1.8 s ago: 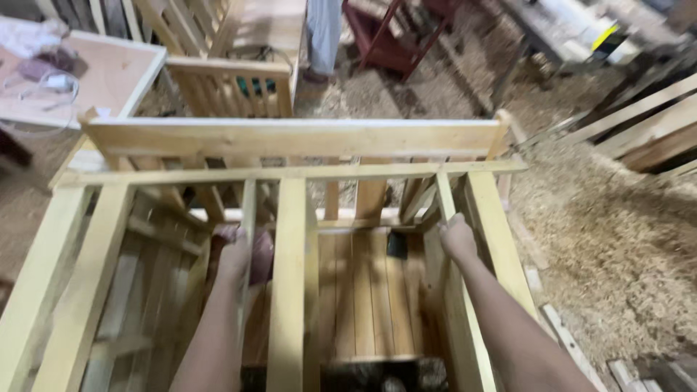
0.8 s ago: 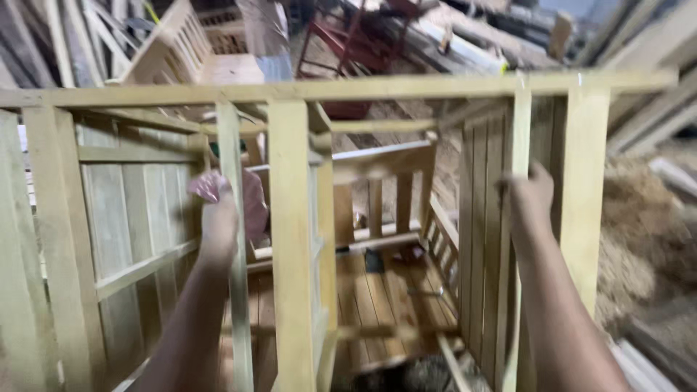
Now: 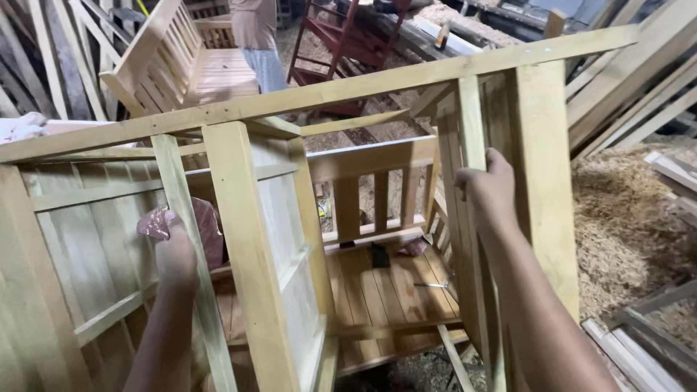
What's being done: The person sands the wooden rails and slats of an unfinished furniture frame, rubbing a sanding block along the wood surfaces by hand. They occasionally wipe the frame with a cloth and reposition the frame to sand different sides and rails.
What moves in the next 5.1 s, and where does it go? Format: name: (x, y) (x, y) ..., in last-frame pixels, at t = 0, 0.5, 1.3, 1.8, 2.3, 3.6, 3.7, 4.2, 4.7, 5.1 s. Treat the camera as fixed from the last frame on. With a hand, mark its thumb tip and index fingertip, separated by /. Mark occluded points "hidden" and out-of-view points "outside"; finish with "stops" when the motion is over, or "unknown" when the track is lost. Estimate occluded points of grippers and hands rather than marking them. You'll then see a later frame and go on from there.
unfinished wooden shelf frame: (289, 256) (268, 274) (267, 277) (260, 278) (259, 259) (280, 260) (284, 263) (282, 260) (288, 249) (298, 246)
maroon sandpaper disc with white back: (187, 231) (183, 238) (197, 249) (192, 259) (126, 231) (154, 344) (111, 371) (121, 239) (142, 219) outside
left hand: (174, 210)/(189, 227) (172, 223)/(185, 234) (191, 234)/(198, 255) (184, 238)/(199, 246) (123, 217)/(138, 218) (136, 341)/(130, 343) (58, 383)/(68, 377) (125, 244)/(108, 259) (148, 233)/(142, 236) (0, 280)/outside
right hand: (462, 176)/(467, 163) (442, 191)/(446, 178) (416, 178)/(424, 173) (301, 142)/(323, 130) (303, 163)/(335, 146) (249, 211)/(282, 170) (254, 211)/(282, 175) (267, 196)/(293, 160) (283, 189)/(304, 160) (284, 185)/(309, 154)

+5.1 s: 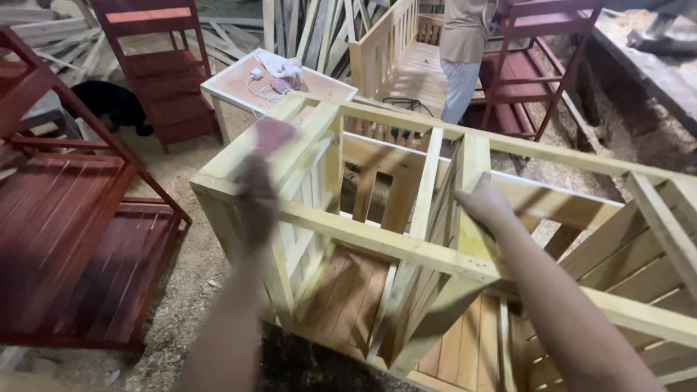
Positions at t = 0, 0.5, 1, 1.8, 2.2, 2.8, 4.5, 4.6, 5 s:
unfinished wooden shelf frame: (436, 253) (451, 252) (458, 244) (454, 246) stops
maroon sandpaper disc with white back: (272, 137) (346, 205) (301, 188) (230, 169) (235, 167) (328, 189) (330, 213) (251, 188) (276, 201)
left hand: (267, 170)/(255, 151) (353, 226)/(354, 207) (315, 195)/(316, 174) (266, 171)/(274, 167) (273, 177)/(279, 191) (321, 207)/(320, 203) (308, 224)/(320, 198) (275, 200)/(297, 181) (288, 211)/(288, 198)
right hand: (453, 191)/(491, 173) (403, 169)/(405, 164) (363, 204)/(372, 208) (363, 225)/(394, 219) (363, 226)/(392, 218) (357, 227)/(387, 219) (374, 233)/(380, 214) (379, 234)/(380, 214) (391, 235)/(387, 218)

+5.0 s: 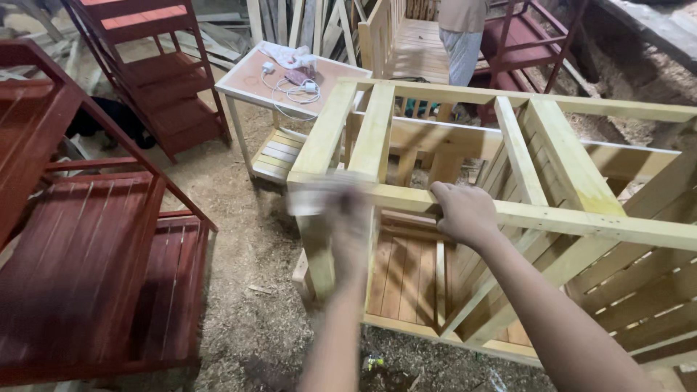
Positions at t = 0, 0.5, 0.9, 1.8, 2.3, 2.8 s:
maroon sandpaper disc with white back: (327, 194) (282, 198) (281, 201) (272, 191) (276, 198) (288, 199)
left hand: (342, 202)/(338, 189) (314, 182)/(298, 188) (319, 192)/(302, 202) (295, 184)/(294, 192) (303, 193)/(295, 197) (323, 196)/(310, 197)
right hand: (445, 213)/(439, 196) (439, 216)/(434, 196) (433, 218)/(429, 198) (427, 220)/(428, 194) (428, 219)/(427, 195) (427, 220)/(423, 190)

